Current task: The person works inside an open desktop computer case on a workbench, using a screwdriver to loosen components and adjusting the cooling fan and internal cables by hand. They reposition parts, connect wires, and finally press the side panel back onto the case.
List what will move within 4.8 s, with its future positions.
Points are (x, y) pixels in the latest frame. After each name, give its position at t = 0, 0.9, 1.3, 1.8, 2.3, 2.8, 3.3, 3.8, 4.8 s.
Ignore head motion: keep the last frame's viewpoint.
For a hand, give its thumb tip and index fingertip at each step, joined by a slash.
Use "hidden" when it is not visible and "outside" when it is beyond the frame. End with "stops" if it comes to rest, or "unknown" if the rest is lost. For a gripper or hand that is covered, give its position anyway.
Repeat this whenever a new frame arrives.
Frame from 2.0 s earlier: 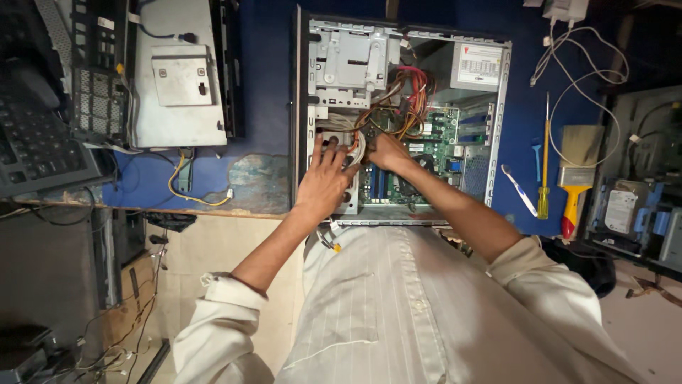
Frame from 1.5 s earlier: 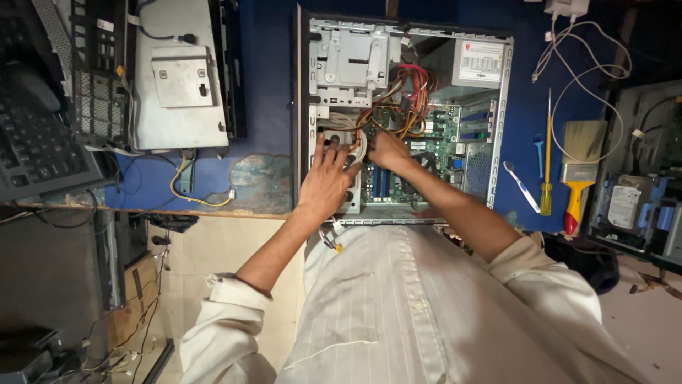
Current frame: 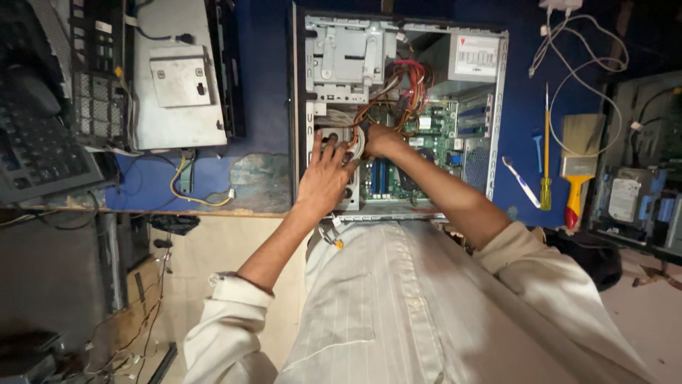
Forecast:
open desktop computer case: (399, 117) (399, 117) (399, 117) (399, 117) (399, 117) (396, 122) (405, 121) (415, 118) (415, 118)
bundle of grey-white cables: (359, 143) (358, 140) (363, 141) (363, 146) (386, 152) (409, 167) (409, 167) (409, 167) (364, 142)
bundle of multicolored power wires: (405, 99) (405, 97) (405, 96) (403, 96) (405, 100) (399, 87) (400, 89) (404, 95) (396, 95)
left hand: (341, 178)/(356, 159) (345, 189)/(357, 156) (343, 191)/(355, 158) (341, 189)/(354, 159) (360, 168)/(369, 155) (410, 137)/(412, 125) (373, 142)/(386, 131) (409, 179)/(413, 160) (364, 170)/(364, 138)
right hand: (361, 154)/(369, 146) (347, 149)/(361, 142) (361, 145)/(370, 142) (362, 150)/(370, 148) (449, 178)/(451, 169) (446, 171)/(460, 155) (446, 175)/(458, 160) (413, 142)/(412, 127) (424, 150)/(418, 139)

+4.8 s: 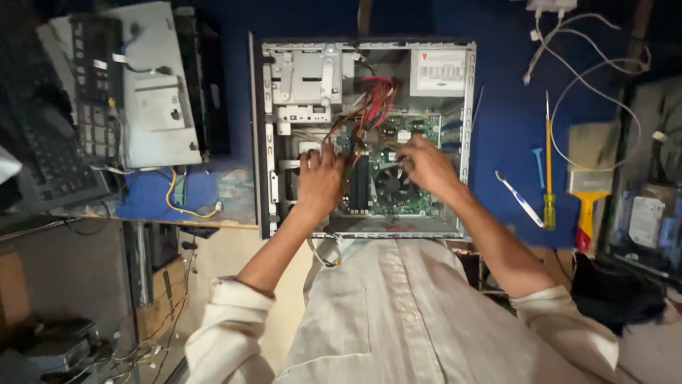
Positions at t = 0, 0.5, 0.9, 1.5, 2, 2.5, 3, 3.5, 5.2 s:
bundle of grey-white cables: (325, 162) (330, 171) (330, 171) (346, 189) (373, 147) (373, 143) (368, 155) (356, 150) (315, 152)
bundle of multicolored power wires: (371, 111) (373, 109) (372, 111) (374, 109) (374, 109) (374, 109) (375, 108) (372, 109) (307, 124)
left hand: (341, 186)/(340, 154) (356, 208)/(362, 199) (363, 206)/(369, 192) (352, 198)/(348, 180) (326, 178)/(323, 151) (314, 168)/(323, 151) (354, 182)/(363, 165) (352, 121)/(357, 109) unknown
right hand: (404, 166)/(397, 155) (425, 152)/(420, 125) (392, 211)/(393, 187) (381, 196)/(376, 175) (418, 156)/(414, 126) (429, 142)/(422, 123) (392, 163)/(392, 145) (369, 171)/(371, 140) (417, 184)/(422, 171)

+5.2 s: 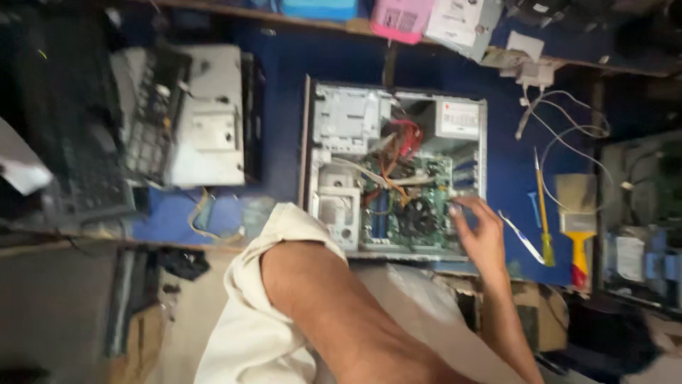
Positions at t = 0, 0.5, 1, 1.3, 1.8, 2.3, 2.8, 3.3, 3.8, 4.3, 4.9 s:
open desktop computer case: (395, 171) (395, 171) (395, 171) (400, 178) (403, 170) (380, 168) stops
black case front panel: (305, 160) (305, 160) (305, 160) (305, 160) (325, 166) (344, 168) (341, 173) (341, 174) (340, 172) (342, 173) (336, 170)
right hand: (446, 212)/(449, 201) (411, 212)/(416, 203) (408, 216)/(417, 205) (467, 204)/(490, 202) (491, 198)/(497, 203) (372, 113)/(377, 108) (345, 91)/(359, 106) (344, 99)/(370, 103) (334, 103)/(354, 105) (349, 146)/(367, 148) (325, 153)/(348, 149)

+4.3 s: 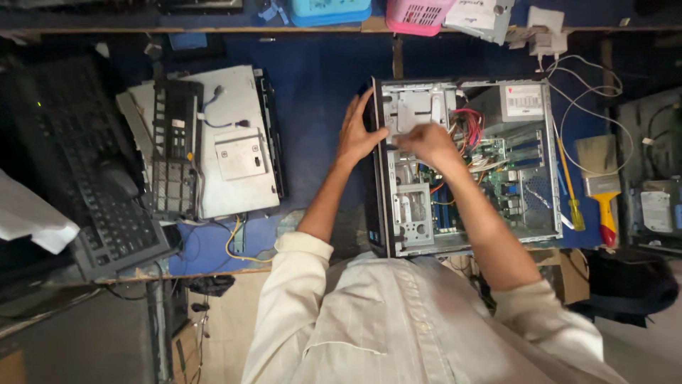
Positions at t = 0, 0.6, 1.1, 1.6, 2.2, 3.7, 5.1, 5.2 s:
black case front panel: (380, 167) (378, 167) (379, 166) (378, 162) (371, 158) (367, 154) (370, 162) (370, 163)
left hand: (385, 131)/(369, 86) (383, 128)/(367, 82) (386, 127)/(369, 81) (387, 210)/(353, 172) (384, 213)/(357, 167) (374, 198)/(355, 157) (375, 100)/(350, 60) (384, 95)/(363, 47)
right hand: (390, 140)/(405, 139) (367, 152)/(386, 143) (370, 154)/(394, 145) (395, 251)/(403, 241) (376, 245)/(401, 235) (371, 143)/(380, 132) (358, 141)/(386, 139) (358, 141)/(386, 139)

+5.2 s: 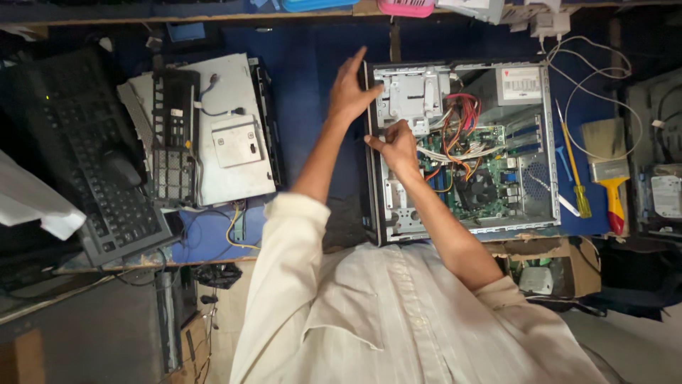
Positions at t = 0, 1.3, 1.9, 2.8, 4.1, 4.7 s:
left hand: (385, 85)/(364, 37) (386, 82)/(377, 66) (391, 86)/(378, 64) (390, 81)/(381, 65) (389, 78)/(376, 52) (383, 155)/(357, 102)
right hand: (359, 132)/(388, 130) (352, 145)/(378, 132) (367, 148)/(396, 147) (371, 241)/(399, 232) (369, 236)/(386, 224) (377, 173)/(389, 171)

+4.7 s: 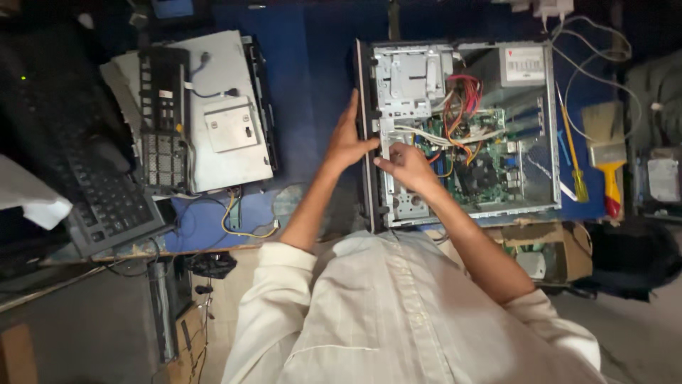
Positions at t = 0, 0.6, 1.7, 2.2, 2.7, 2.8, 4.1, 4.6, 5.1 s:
open desktop computer case: (462, 133) (460, 134) (463, 134) (463, 137) (462, 143) stops
black case front panel: (365, 137) (358, 137) (364, 143) (367, 144) (362, 150) (362, 150) (355, 159) (355, 154) (361, 157)
left hand: (380, 140)/(353, 85) (370, 140)/(341, 94) (344, 119)/(364, 125) (380, 58)/(367, 33) (373, 64)/(361, 50) (373, 63)/(360, 50) (350, 39)/(357, 57) (342, 41)/(360, 58) (368, 61)/(364, 64)
right hand: (373, 159)/(386, 157) (367, 149)/(372, 152) (376, 147)/(373, 147) (373, 144)/(375, 148) (372, 153)/(373, 158) (373, 154)/(374, 159) (373, 166)/(378, 174) (372, 168)/(379, 174) (373, 157)/(382, 175)

